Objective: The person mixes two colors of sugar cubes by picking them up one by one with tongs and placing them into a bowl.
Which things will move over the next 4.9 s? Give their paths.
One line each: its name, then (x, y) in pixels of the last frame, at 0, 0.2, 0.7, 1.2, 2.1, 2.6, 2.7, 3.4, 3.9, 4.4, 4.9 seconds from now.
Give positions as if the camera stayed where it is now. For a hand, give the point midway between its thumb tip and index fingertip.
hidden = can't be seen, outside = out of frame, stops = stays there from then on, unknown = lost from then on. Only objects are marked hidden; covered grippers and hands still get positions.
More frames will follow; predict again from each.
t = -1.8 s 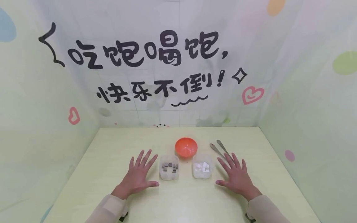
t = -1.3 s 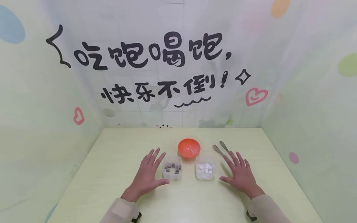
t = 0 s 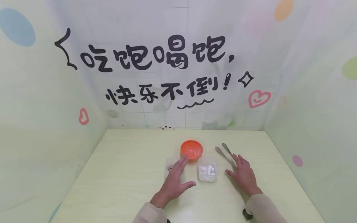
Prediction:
metal tongs: (229, 157) (229, 157) (229, 157) (229, 157) (228, 157) (228, 158) (228, 158) (228, 157) (226, 156) (227, 159) (224, 164)
left hand: (188, 170) (190, 172) (195, 173) (198, 175) (197, 172) (199, 169) (199, 168) (200, 166) stops

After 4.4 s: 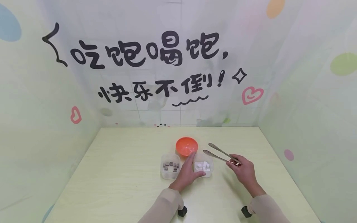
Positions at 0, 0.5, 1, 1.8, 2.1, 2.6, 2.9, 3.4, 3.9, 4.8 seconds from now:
metal tongs: (222, 155) (219, 160) (217, 163) (213, 164) (212, 163) stops
right hand: (223, 160) (219, 164) (216, 165) (211, 165) (211, 164) (213, 162) stops

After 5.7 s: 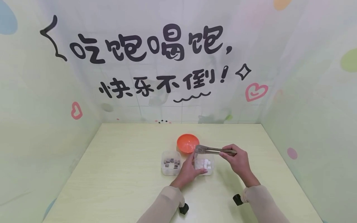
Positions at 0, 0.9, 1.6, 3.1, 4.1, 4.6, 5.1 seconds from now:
metal tongs: (215, 151) (211, 144) (217, 147) (215, 161) (217, 156) (218, 150) (216, 144)
white sugar cube: (196, 150) (194, 143) (188, 146) stops
white sugar cube: hidden hidden hidden (199, 166) (198, 161) (197, 151) (197, 144)
right hand: (216, 151) (210, 145) (217, 148) (213, 160) (218, 155) (220, 149) (217, 144)

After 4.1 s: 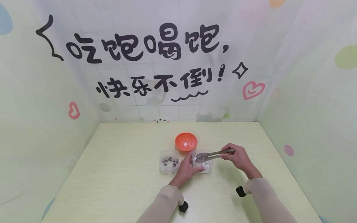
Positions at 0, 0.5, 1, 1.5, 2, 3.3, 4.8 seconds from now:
metal tongs: (215, 155) (216, 149) (214, 143) (211, 142) (214, 144) (213, 158) (215, 150)
white sugar cube: (196, 159) (195, 150) (195, 143) (192, 142) (183, 146) stops
right hand: (215, 154) (217, 148) (215, 142) (212, 142) (215, 144) (213, 156) (216, 148)

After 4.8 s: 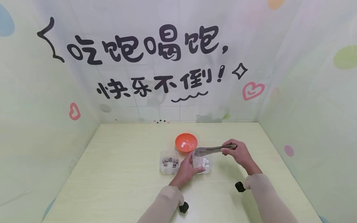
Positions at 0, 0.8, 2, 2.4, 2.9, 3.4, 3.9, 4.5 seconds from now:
metal tongs: (215, 150) (211, 140) (217, 153) (216, 157) (214, 159) (213, 159) (215, 157) (217, 151)
white sugar cube: (196, 154) (192, 140) (187, 144) stops
white sugar cube: hidden hidden hidden hidden hidden (198, 165) (198, 162) (197, 154)
right hand: (216, 148) (212, 140) (218, 152) (217, 156) (214, 157) (212, 158) (216, 156) (218, 151)

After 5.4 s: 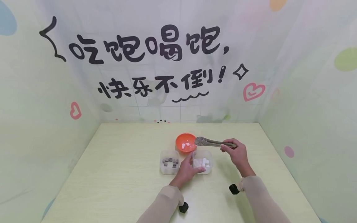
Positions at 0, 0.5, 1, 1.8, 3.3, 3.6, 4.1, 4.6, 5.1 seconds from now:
metal tongs: (215, 143) (212, 141) (209, 141) (216, 146) (215, 156) (215, 157) (214, 158) (215, 154) (216, 151)
white sugar cube: (196, 142) (193, 139) (188, 144) stops
white sugar cube: hidden hidden hidden hidden hidden hidden (199, 163) (197, 158) (197, 153)
right hand: (217, 143) (212, 141) (210, 142) (217, 146) (215, 154) (214, 154) (212, 155) (215, 152) (217, 148)

